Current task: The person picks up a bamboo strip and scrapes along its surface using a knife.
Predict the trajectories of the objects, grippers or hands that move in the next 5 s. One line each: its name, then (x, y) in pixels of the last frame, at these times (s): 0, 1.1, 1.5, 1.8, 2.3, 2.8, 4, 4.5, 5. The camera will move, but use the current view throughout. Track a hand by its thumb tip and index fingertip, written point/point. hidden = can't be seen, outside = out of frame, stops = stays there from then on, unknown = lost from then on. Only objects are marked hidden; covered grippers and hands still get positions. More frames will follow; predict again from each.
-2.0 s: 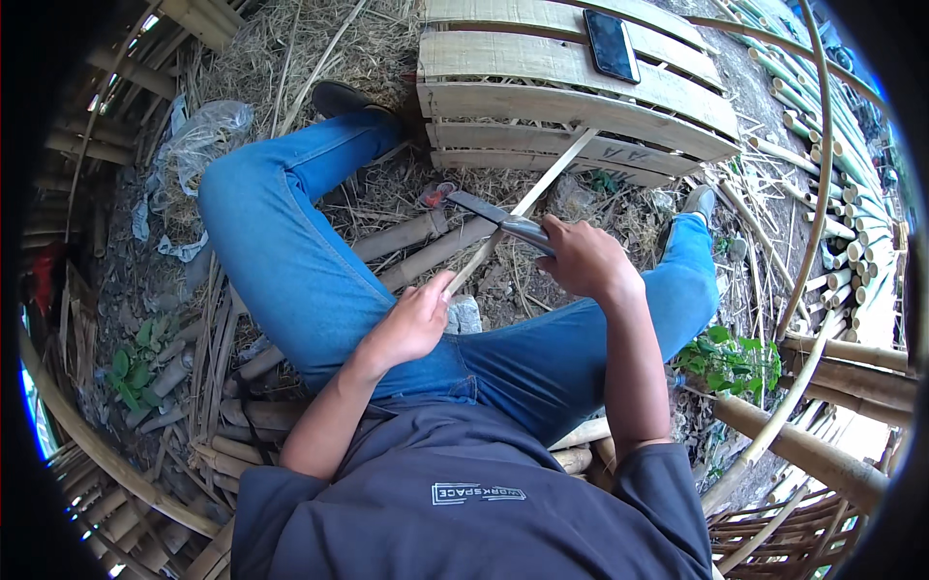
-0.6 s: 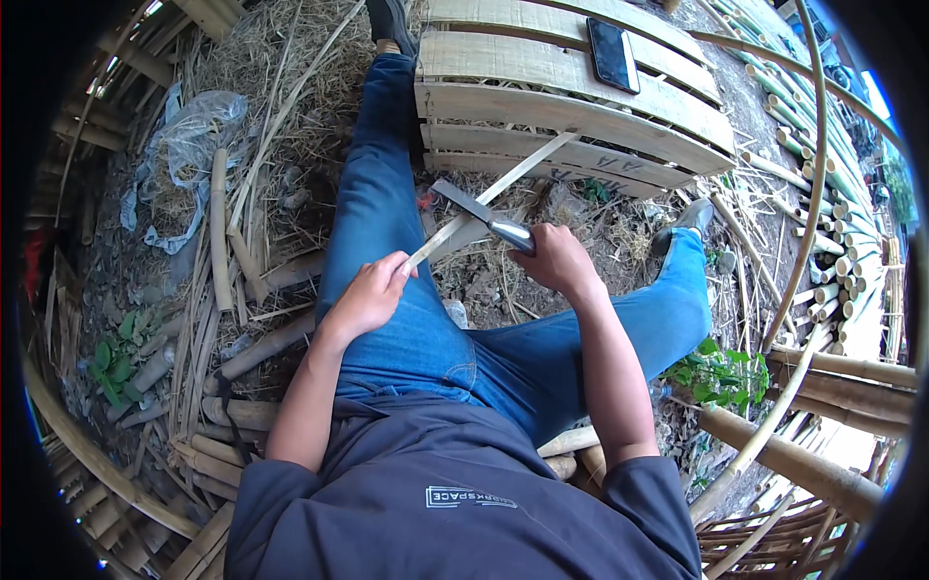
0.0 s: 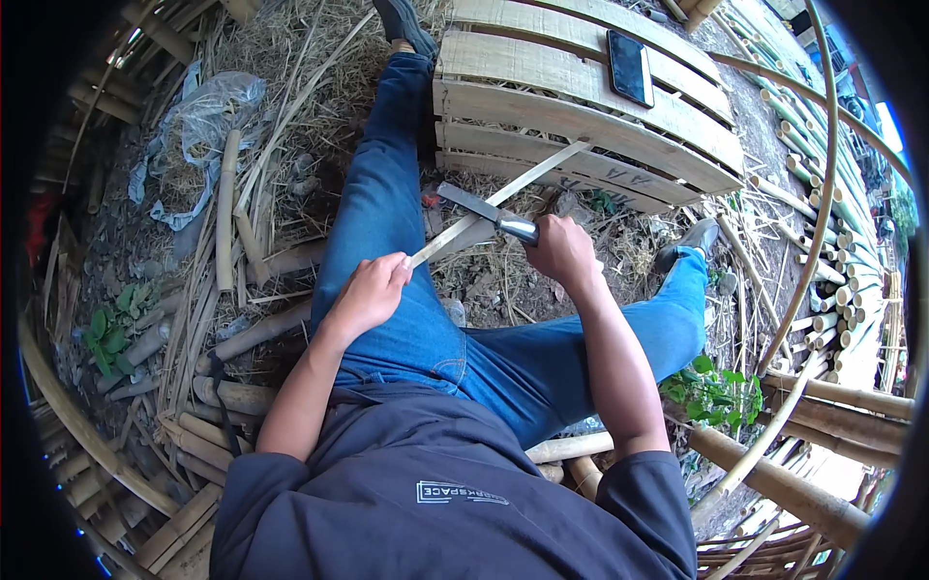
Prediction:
broad-bladed knife with metal handle: (501, 219) (498, 225) (518, 209) (534, 201) (542, 196) (523, 212) (480, 247) (493, 233) (521, 211)
right hand: (535, 240)/(544, 236) (541, 240)/(548, 233) (547, 245)/(555, 241) (558, 241)/(564, 238) (557, 238)/(563, 237) (551, 241)/(559, 238) (512, 266)/(512, 259) (522, 256)/(525, 252) (534, 245)/(538, 239)

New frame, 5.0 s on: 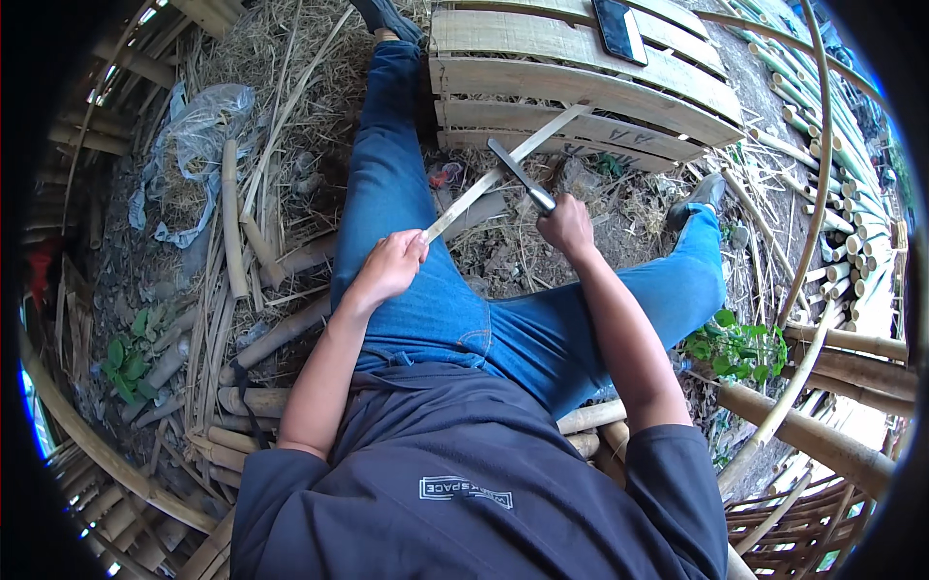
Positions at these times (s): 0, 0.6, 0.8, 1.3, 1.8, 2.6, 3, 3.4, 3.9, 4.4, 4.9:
broad-bladed knife with metal handle: (528, 184) (537, 174) (519, 190) (543, 175) (507, 198) (483, 216) (494, 216) (545, 184) (489, 211) (517, 193) (546, 180)
right hand: (545, 216)/(548, 211) (551, 209)/(557, 205) (540, 215)/(544, 210) (557, 206)/(562, 203) (541, 214)/(544, 211) (504, 236)/(514, 233) (527, 235)/(531, 227) (561, 214)/(566, 210) (520, 235)/(528, 228) (539, 223)/(544, 217) (560, 209)/(569, 208)

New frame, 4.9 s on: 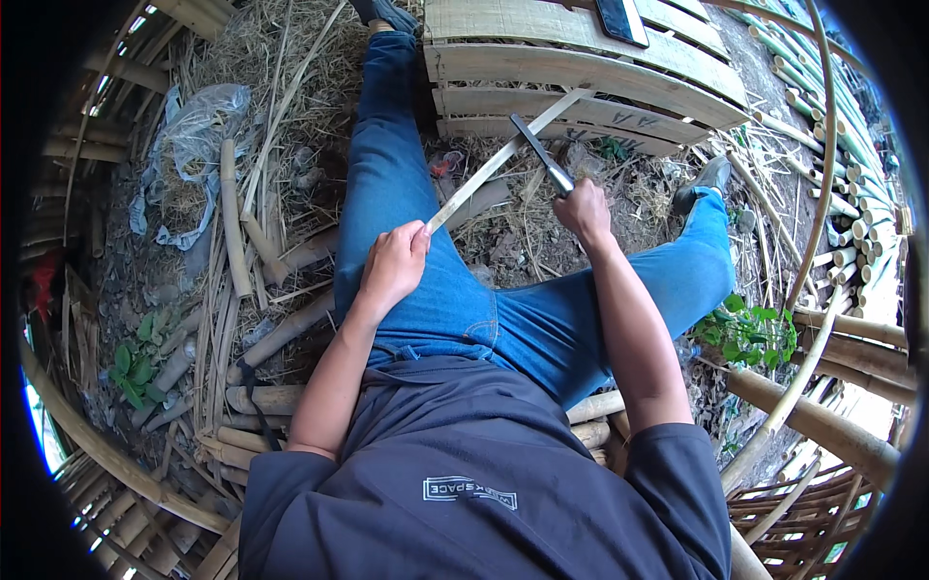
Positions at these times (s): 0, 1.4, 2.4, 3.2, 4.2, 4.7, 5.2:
broad-bladed knife with metal handle: (549, 164) (536, 166) (488, 194) (541, 169) (523, 175) (511, 180) (523, 177)
right hand: (565, 192)/(574, 191) (555, 192)/(559, 188) (524, 209)/(526, 206) (564, 194)/(566, 189) (547, 199)/(549, 195) (542, 206)/(545, 204) (539, 198)/(552, 196)

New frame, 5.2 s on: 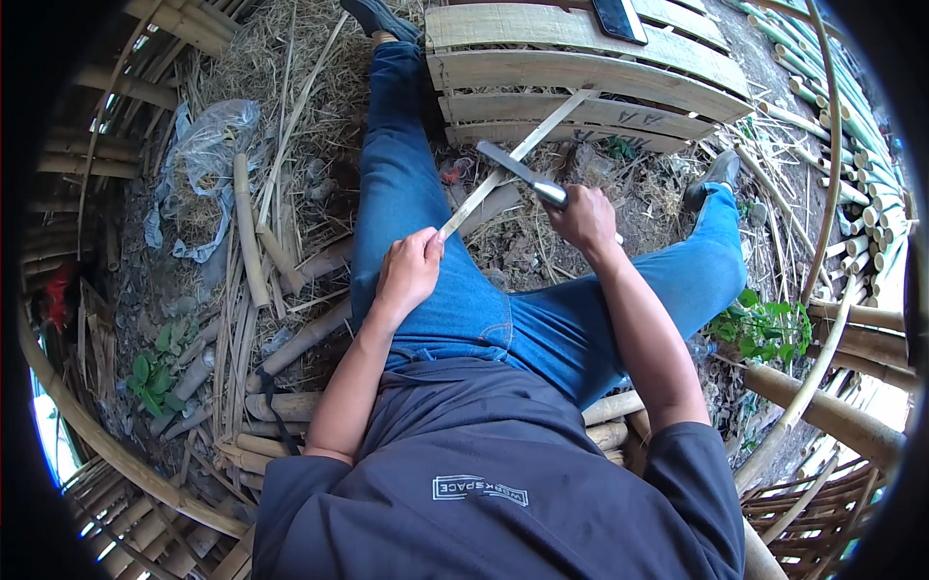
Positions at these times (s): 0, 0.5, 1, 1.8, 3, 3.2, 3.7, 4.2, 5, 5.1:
broad-bladed knife with metal handle: (534, 180) (514, 190) (528, 178) (508, 199) (511, 197) (544, 173) (499, 200) (499, 200) (527, 184) (507, 197)
right hand: (551, 199)/(563, 198) (546, 204)/(550, 205) (553, 196)/(560, 190) (540, 214)/(542, 213) (542, 217)/(545, 213) (568, 200)/(571, 196) (534, 218)/(538, 214) (539, 214)/(543, 212) (555, 205)/(558, 201) (541, 216)/(545, 210)

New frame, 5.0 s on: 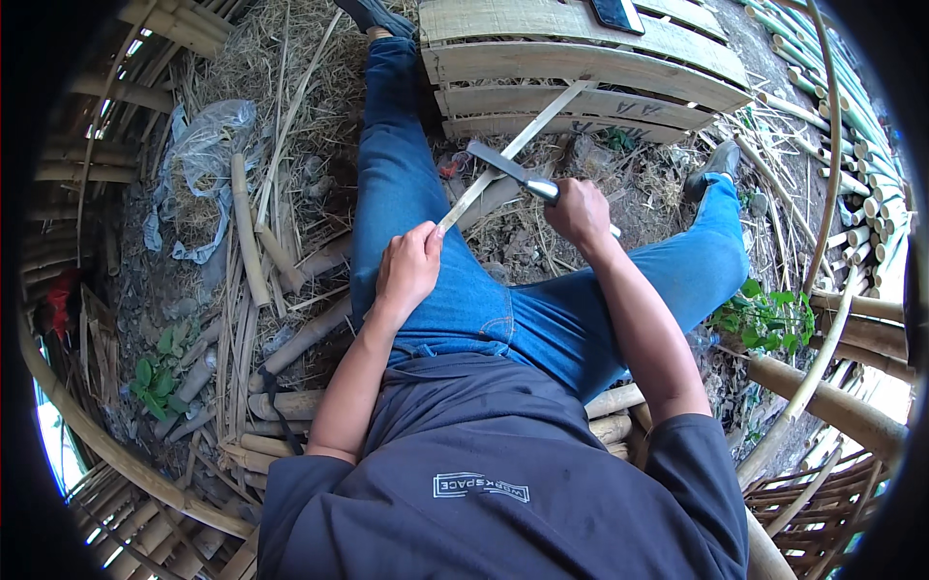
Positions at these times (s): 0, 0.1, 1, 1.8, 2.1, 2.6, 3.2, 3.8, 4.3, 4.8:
broad-bladed knife with metal handle: (527, 177) (507, 190) (498, 197) (540, 172) (553, 165) (497, 185) (538, 163) (530, 174) (558, 156) (508, 187)
right hand: (555, 198)/(559, 194) (542, 208)/(546, 203) (533, 214)/(535, 209) (567, 196)/(571, 193) (574, 192)/(579, 188) (531, 205)/(536, 201) (563, 186)/(566, 183) (562, 193)/(565, 187) (578, 183)/(582, 178) (544, 203)/(546, 199)

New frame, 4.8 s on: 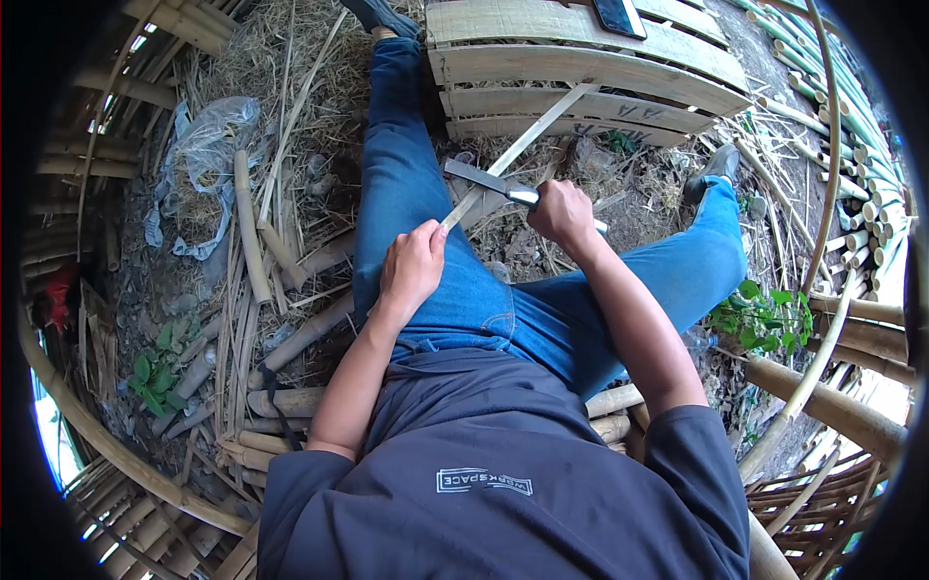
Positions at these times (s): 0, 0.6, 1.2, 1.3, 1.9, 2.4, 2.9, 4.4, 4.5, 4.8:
broad-bladed knife with metal handle: (509, 188) (521, 184) (541, 167) (560, 160) (497, 201) (499, 198) (542, 175) (569, 153) (568, 154) (538, 168)
right hand: (544, 204)/(547, 200) (551, 203)/(553, 198) (568, 189)/(572, 188) (585, 184)/(590, 181) (533, 216)/(535, 212) (542, 208)/(547, 205) (574, 195)/(578, 191) (589, 179)/(596, 178) (592, 181)/(600, 178) (566, 192)/(571, 190)

